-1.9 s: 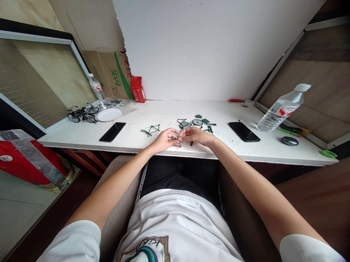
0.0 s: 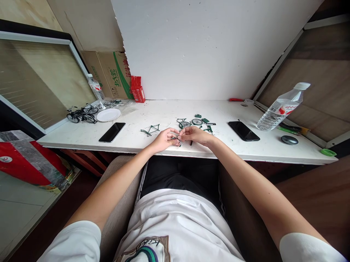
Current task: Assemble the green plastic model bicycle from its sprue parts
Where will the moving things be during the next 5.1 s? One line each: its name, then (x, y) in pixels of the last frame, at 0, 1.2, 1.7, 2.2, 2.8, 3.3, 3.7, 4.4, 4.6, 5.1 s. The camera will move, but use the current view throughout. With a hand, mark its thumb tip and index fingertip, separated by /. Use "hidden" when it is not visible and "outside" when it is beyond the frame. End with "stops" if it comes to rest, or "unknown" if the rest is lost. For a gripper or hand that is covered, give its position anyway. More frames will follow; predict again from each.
small black-handled screwdriver: (191, 143) (191, 143) (191, 143) (191, 143) (191, 143) (191, 143) (191, 143) (193, 141) (193, 141) (185, 126)
right hand: (179, 139)/(180, 138) (179, 139)/(179, 138) (179, 139)/(180, 138) (179, 139)/(179, 138) (179, 139)/(179, 138) (179, 139)/(179, 138) (184, 131)/(183, 134) (194, 144)/(192, 143) (194, 143)/(192, 142) (185, 126)/(184, 127)

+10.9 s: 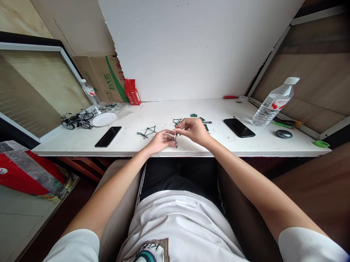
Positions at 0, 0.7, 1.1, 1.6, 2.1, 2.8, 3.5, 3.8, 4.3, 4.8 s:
small green and silver model bicycle part: (173, 141) (174, 140) (174, 140) (174, 139) (174, 137) (173, 136) (175, 136) (175, 136) (171, 135) (168, 136)
small black-handled screwdriver: (176, 135) (176, 135) (177, 135) (177, 133) (178, 130) (181, 133) (180, 128) (179, 130) (178, 129) (177, 133)
left hand: (177, 143)/(174, 135) (178, 144)/(175, 135) (178, 144)/(175, 135) (178, 142)/(175, 135) (177, 138)/(173, 134) (174, 134)/(173, 133) (175, 135)/(173, 133) (175, 136)/(173, 133) (171, 132)/(168, 128) (168, 134)/(169, 130)
right hand: (174, 131)/(177, 130) (173, 132)/(175, 132) (173, 133)/(178, 132) (174, 128)/(177, 128) (178, 127)/(177, 131) (176, 134)/(179, 137) (182, 124)/(178, 121) (181, 125)/(177, 128) (177, 129)/(174, 129) (174, 133)/(172, 133)

